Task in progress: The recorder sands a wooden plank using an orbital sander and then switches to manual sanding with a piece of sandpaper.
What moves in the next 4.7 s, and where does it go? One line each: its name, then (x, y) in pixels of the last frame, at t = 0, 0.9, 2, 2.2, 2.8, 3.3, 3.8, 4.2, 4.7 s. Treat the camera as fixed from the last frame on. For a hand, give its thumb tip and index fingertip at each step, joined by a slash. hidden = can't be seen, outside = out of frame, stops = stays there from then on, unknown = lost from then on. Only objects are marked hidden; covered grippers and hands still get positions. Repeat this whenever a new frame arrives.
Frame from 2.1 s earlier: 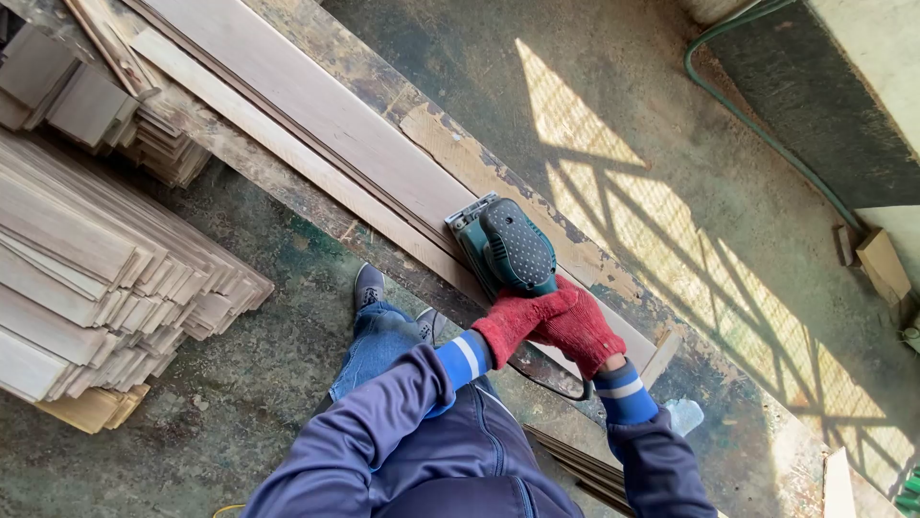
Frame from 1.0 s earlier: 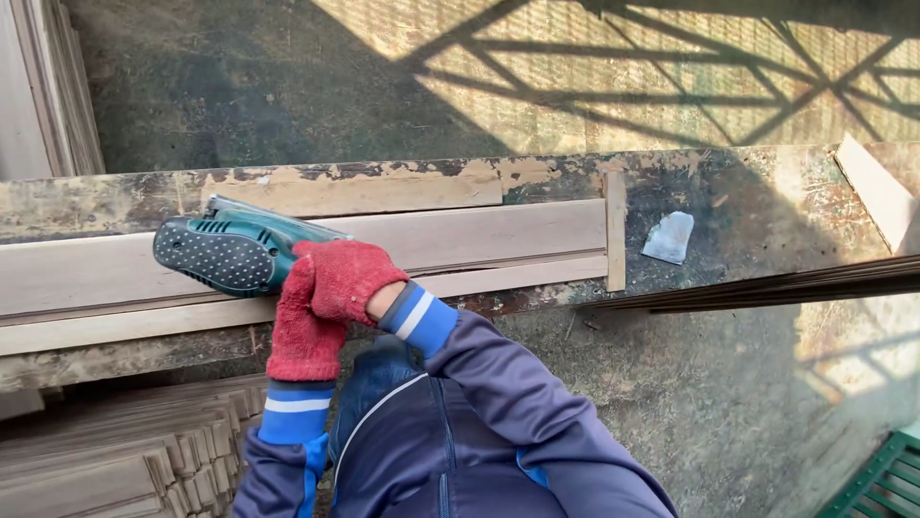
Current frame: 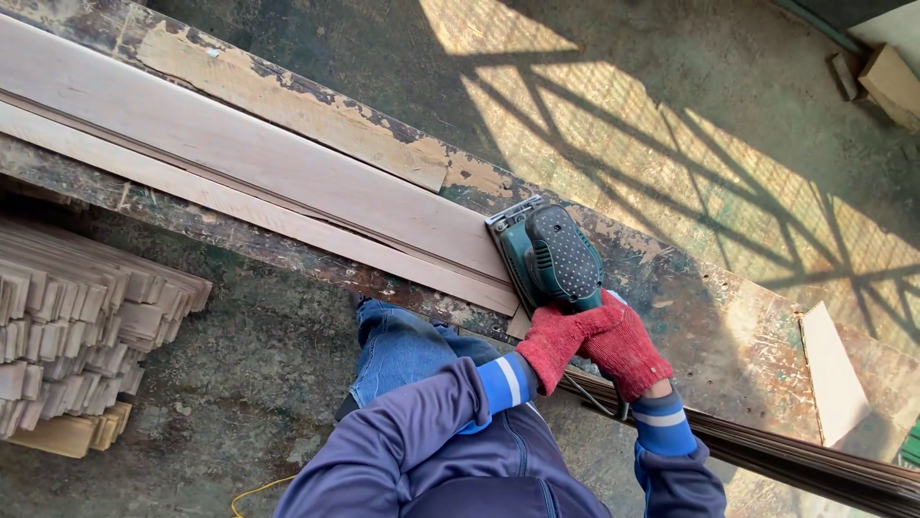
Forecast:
teal orbital sander: (549, 259) (399, 219) (675, 278) (733, 304) (796, 369) (765, 365) (768, 377) stops
small pale blue sandpaper piece: (631, 318) (631, 318) (631, 318) (631, 318) (631, 318) (631, 318) (630, 326) (659, 325) (562, 268)
left hand: (622, 308)/(594, 305) (451, 255)/(460, 254) (770, 344)/(720, 328) (836, 386)/(777, 359) outside/(844, 436) (726, 383)/(735, 391) (462, 341)/(472, 331) (230, 365)/(254, 345) (210, 284)/(231, 276)
right hand: (576, 327)/(578, 315) (463, 269)/(450, 247) (762, 345)/(730, 324) (816, 387)/(790, 355) (815, 430)/(814, 432) (753, 414)/(767, 415) (634, 363)/(666, 331) (629, 343)/(658, 328) (535, 296)/(538, 266)

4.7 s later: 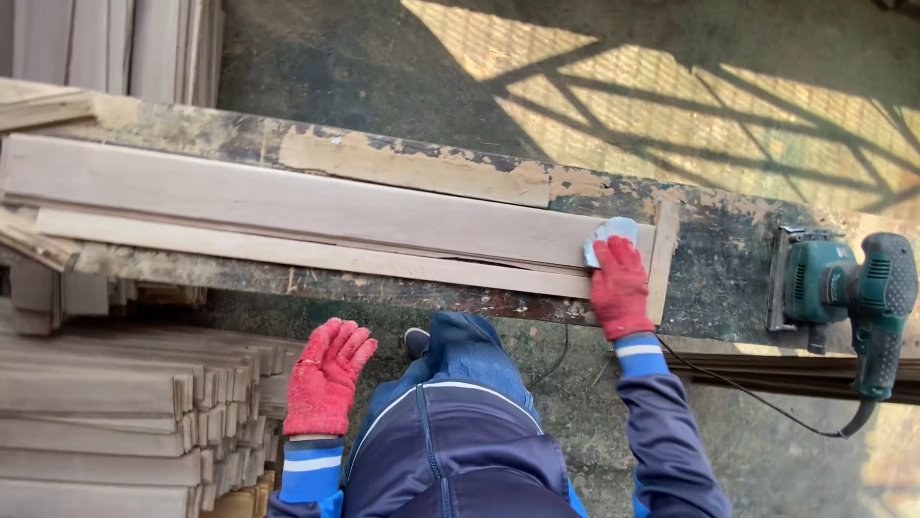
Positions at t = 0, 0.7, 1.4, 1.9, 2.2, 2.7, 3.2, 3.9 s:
small pale blue sandpaper piece: (611, 242) (595, 250) (459, 255) (505, 238) (488, 222) (412, 230) (394, 246) (520, 224)
left hand: (322, 337)/(334, 326) (222, 160)/(173, 120) (240, 149)/(213, 107) (231, 141)/(207, 102) (227, 144)/(202, 106) (232, 144)/(201, 100) (348, 163)/(315, 124) (348, 166)/(315, 128)
right hand: (602, 271)/(596, 243) (560, 231)/(580, 211) (394, 227)/(407, 201) (441, 211)/(471, 190) (474, 206)/(469, 185) (405, 231)/(401, 207) (421, 246)/(421, 209) (536, 230)/(533, 202)

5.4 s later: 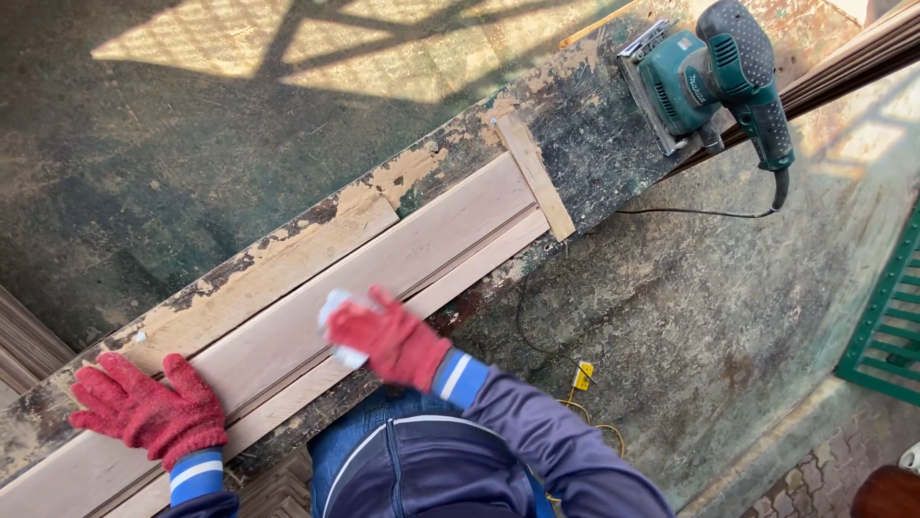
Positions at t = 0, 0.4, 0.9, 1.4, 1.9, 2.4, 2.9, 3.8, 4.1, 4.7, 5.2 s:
small pale blue sandpaper piece: (342, 325) (398, 243) (469, 207) (502, 208) (517, 181) (480, 180) (168, 431) outside outside outside outside
left hand: (172, 359)/(102, 353) (173, 358)/(105, 353) (171, 358)/(101, 354) (171, 357)/(100, 354) (169, 352)/(94, 348) (145, 358)/(60, 355) (20, 457)/outside outside outside outside outside
right hand: (361, 337)/(336, 317) (398, 270)/(399, 229) (443, 234)/(452, 198) (475, 233)/(483, 203) (482, 205)/(485, 177) (449, 211)/(452, 186) (187, 460)/(154, 445) outside outside outside outside

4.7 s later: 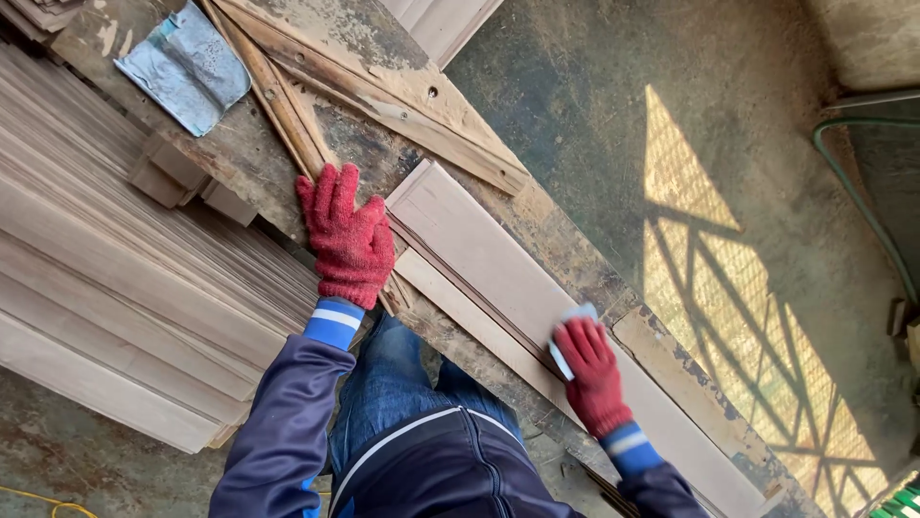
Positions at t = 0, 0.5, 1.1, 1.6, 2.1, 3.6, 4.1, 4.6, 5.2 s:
small pale blue sandpaper piece: (574, 335) (431, 176) (413, 193) (474, 253) (554, 347) (641, 483) (663, 494) (661, 494) (623, 442)
long pale wooden plank: (589, 348) (589, 348) (589, 348) (589, 348) (589, 348) (523, 358) (532, 370) (536, 373) (584, 404)
right hand: (561, 350)/(547, 326) (425, 203)/(413, 177) (423, 224)/(393, 196) (475, 272)/(447, 247) (551, 366)/(531, 328) (660, 506)/(654, 482) (689, 516)/(678, 493) (687, 511)/(671, 497) (589, 441)/(610, 422)

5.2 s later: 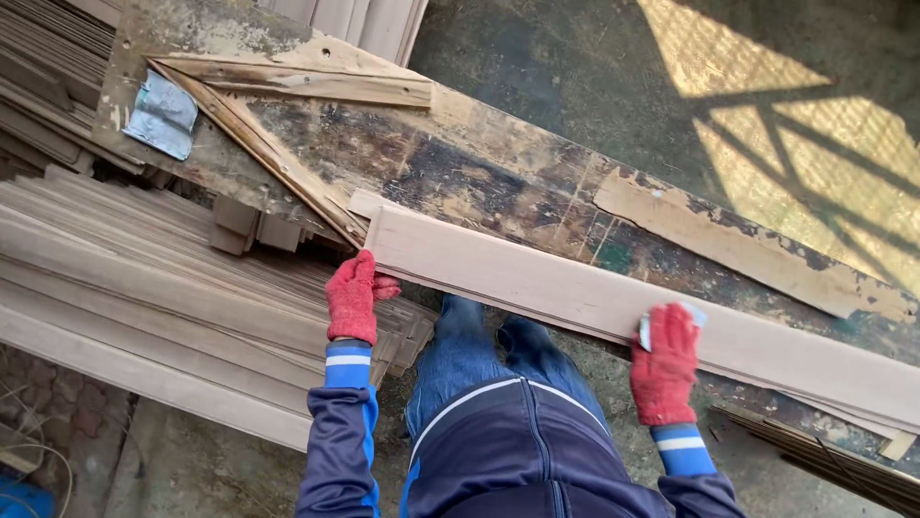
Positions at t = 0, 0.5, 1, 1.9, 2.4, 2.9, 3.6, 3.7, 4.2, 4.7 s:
small pale blue sandpaper piece: (670, 324) (484, 260) (379, 213) (601, 283) (493, 247) (446, 270) (425, 267) (453, 283) (424, 277) (459, 283)
long pale wooden plank: (647, 319) (606, 294) (572, 283) (591, 288) (628, 301) (630, 301) (612, 296) (602, 300) (594, 295) (620, 297)
right hand: (633, 334)/(650, 308) (471, 292)/(457, 257) (379, 248)/(368, 216) (576, 311)/(578, 277) (486, 277)/(476, 245) (457, 299)/(436, 270) (428, 285)/(405, 274) (453, 293)/(430, 284) (418, 288)/(401, 276) (464, 294)/(440, 284)

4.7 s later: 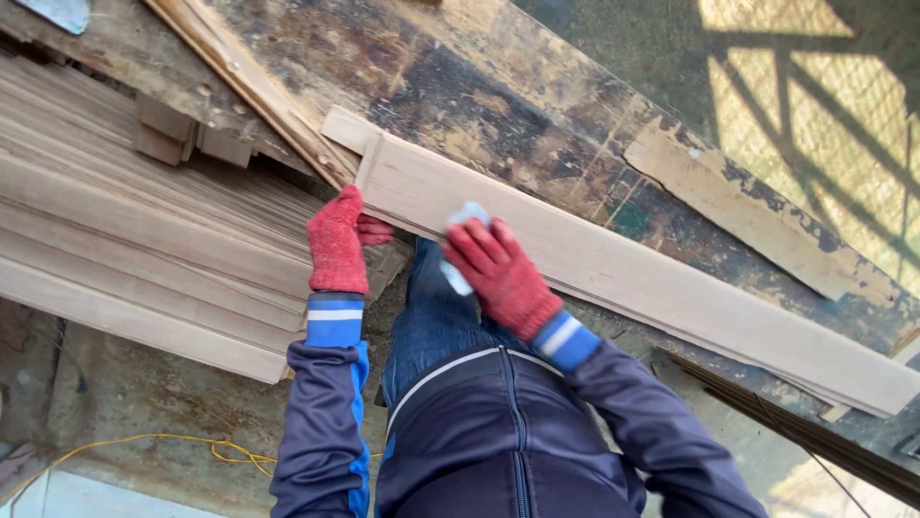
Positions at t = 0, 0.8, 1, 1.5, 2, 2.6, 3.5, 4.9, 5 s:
small pale blue sandpaper piece: (464, 245) (569, 280) (473, 238) (482, 246) (626, 310) (692, 333) (701, 330) (664, 313) (705, 327)
long pale wooden plank: (647, 285) (676, 291) (681, 283) (678, 285) (672, 292) (660, 283) (737, 323) (719, 310) (717, 307)
left hand: (345, 190)/(360, 203) (461, 140)/(434, 77) (461, 140)/(434, 80) (456, 140)/(435, 80) (451, 142)/(435, 82) (475, 166)/(461, 98) (681, 271)/(675, 235) (670, 256)/(666, 218) (671, 256)/(665, 218)
right hand: (468, 258)/(442, 245) (569, 307)/(551, 273) (482, 267)/(465, 236) (491, 273)/(477, 240) (614, 333)/(612, 297) (669, 347)/(683, 321) (710, 351)/(704, 316) (654, 327)/(669, 302) (688, 336)/(702, 315)

